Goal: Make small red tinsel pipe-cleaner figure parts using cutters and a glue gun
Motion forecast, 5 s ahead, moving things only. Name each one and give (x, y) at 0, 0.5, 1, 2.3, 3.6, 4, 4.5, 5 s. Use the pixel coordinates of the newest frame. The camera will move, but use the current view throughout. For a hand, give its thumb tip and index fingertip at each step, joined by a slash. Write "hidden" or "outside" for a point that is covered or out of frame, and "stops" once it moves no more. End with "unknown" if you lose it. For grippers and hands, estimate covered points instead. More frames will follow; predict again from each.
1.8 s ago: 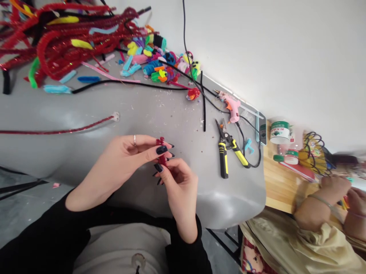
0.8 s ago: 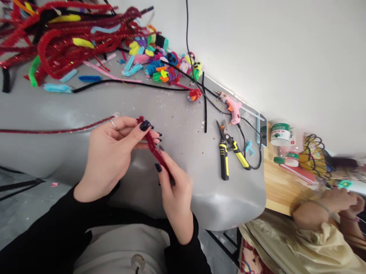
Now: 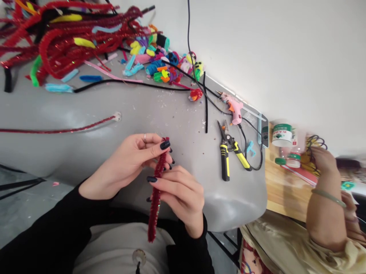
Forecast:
folded red tinsel pipe cleaner: (157, 190) (168, 161) (174, 158) (168, 163) (169, 160) (173, 159) stops
left hand: (178, 147)/(164, 153) (181, 155)/(170, 156) (182, 152)/(182, 157) (180, 160)/(174, 161) (167, 155)/(166, 157) (168, 154)/(169, 153) (164, 148)/(163, 148) (171, 146)/(167, 146)
right hand: (156, 192)/(145, 182) (161, 170)/(162, 181) (169, 167)/(172, 182) (162, 171)/(158, 175) (183, 162)/(180, 161) (184, 159)/(181, 159) (180, 162)/(178, 158) (185, 165)/(181, 161)

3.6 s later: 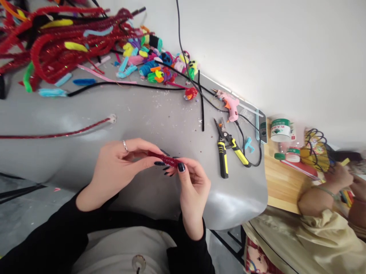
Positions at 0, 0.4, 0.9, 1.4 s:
left hand: (162, 154)/(161, 156) (163, 153)/(164, 152) (159, 147)/(158, 147) (167, 145)/(162, 145)

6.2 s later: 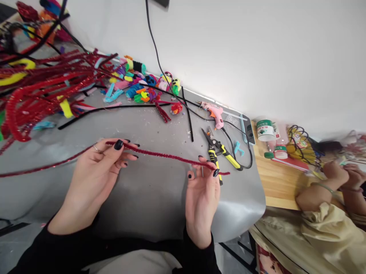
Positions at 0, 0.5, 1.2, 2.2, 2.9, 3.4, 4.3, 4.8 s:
long red tinsel pipe cleaner: (169, 156) (150, 204) (146, 211) (148, 166) (145, 166) (145, 172) (146, 184) (144, 177)
left hand: (133, 147)/(123, 144) (156, 168)/(151, 162) (161, 171)/(161, 165) (149, 146)/(140, 148) (127, 143)/(124, 140) unknown
right hand: (213, 167)/(206, 165) (163, 179)/(158, 191) (161, 189)/(168, 201) (157, 186)/(160, 182) (162, 192)/(167, 192) (152, 196)/(158, 188) (144, 208)/(134, 203) (145, 201)/(139, 205)

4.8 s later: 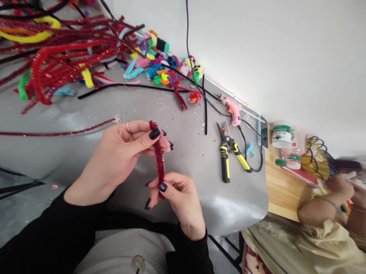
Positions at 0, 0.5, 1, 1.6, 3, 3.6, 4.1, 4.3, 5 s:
long red tinsel pipe cleaner: (159, 160) (194, 119) (206, 81) (200, 86) (202, 108) (202, 108) (203, 119) (206, 118) (206, 105)
left hand: (171, 137)/(160, 133) (196, 82)/(198, 83) (208, 57)/(204, 57) (199, 67)/(191, 69) (199, 104)/(199, 110) (198, 105)/(198, 111) (202, 111)/(198, 118) (208, 110)/(205, 111) (210, 99)/(202, 94)
right hand: (157, 184)/(150, 186) (191, 153)/(182, 146) (211, 103)/(205, 105) (212, 108)/(208, 100) (209, 110)/(199, 106) (208, 110)/(200, 110) (209, 108)/(203, 111) (211, 109)/(202, 103) (204, 113)/(201, 96)

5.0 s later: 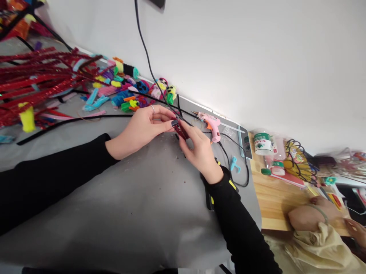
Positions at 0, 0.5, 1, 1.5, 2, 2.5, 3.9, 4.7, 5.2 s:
left hand: (182, 125)/(175, 118) (176, 120)/(181, 120) (176, 121)/(180, 120) (174, 119)/(174, 120) (175, 120)/(171, 122) (179, 126)/(179, 123) (182, 125)/(177, 136) (175, 123)/(175, 127) (175, 124)/(174, 127)
right hand: (180, 136)/(175, 120) (186, 134)/(175, 121) (188, 133)/(176, 120) (185, 135)/(174, 119) (184, 135)/(173, 126) (187, 133)/(176, 124) (181, 135)/(173, 129) (184, 135)/(172, 127) (183, 135)/(172, 130)

